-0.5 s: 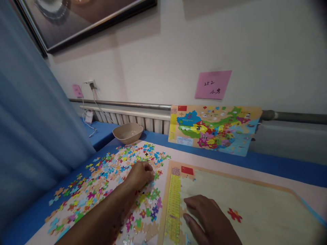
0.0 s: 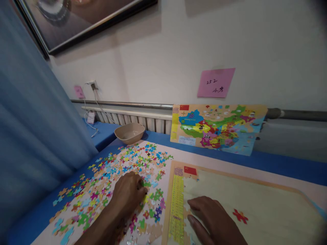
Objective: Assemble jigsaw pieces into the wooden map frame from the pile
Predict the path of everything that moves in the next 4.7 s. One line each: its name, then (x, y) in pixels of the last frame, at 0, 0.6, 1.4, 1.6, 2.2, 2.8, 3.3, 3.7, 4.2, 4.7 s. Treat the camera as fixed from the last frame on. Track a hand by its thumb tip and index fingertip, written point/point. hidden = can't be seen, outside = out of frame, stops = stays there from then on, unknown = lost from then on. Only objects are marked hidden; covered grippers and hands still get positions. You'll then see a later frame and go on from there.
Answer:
green and tan jigsaw piece: hidden hidden (143, 185) (148, 189) (175, 211) (181, 217) (195, 200) (195, 197) (196, 223) (197, 202)
left hand: (142, 188)/(140, 188) (135, 183)/(139, 184) (139, 190)/(141, 186) (139, 189)/(141, 187) (173, 213)/(166, 214) (179, 215)/(173, 216) (168, 208)/(165, 213) (163, 205)/(163, 212) (163, 203)/(163, 211) (164, 207)/(163, 216)
right hand: (192, 212)/(188, 207) (191, 212)/(187, 207) (192, 211)/(188, 207) (191, 211)/(187, 207) (187, 231)/(183, 216) (185, 218)/(185, 213) (198, 195)/(196, 197) (200, 194)/(197, 190) (199, 218)/(196, 216) (200, 197)/(197, 196)

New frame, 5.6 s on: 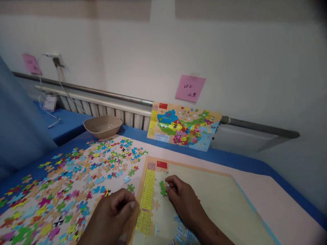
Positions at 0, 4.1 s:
left hand: (135, 201)/(134, 210) (101, 170)/(104, 174)

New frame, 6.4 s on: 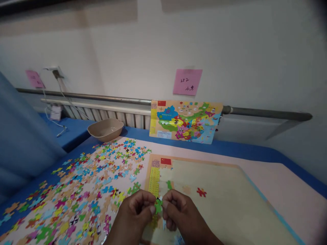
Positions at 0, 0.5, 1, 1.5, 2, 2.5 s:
green jigsaw piece with black marks: (158, 206) (157, 216) (158, 217) (159, 218) (179, 196) (177, 205)
left hand: (156, 207)/(154, 204) (155, 210)/(154, 212) (153, 212)/(153, 215) (157, 215)/(155, 216) (155, 206)/(151, 210) (150, 205)/(149, 212)
right hand: (162, 203)/(163, 207) (174, 213)/(167, 208) (171, 217)/(164, 209) (165, 225)/(161, 217) (185, 197)/(178, 196) (182, 203)/(179, 205)

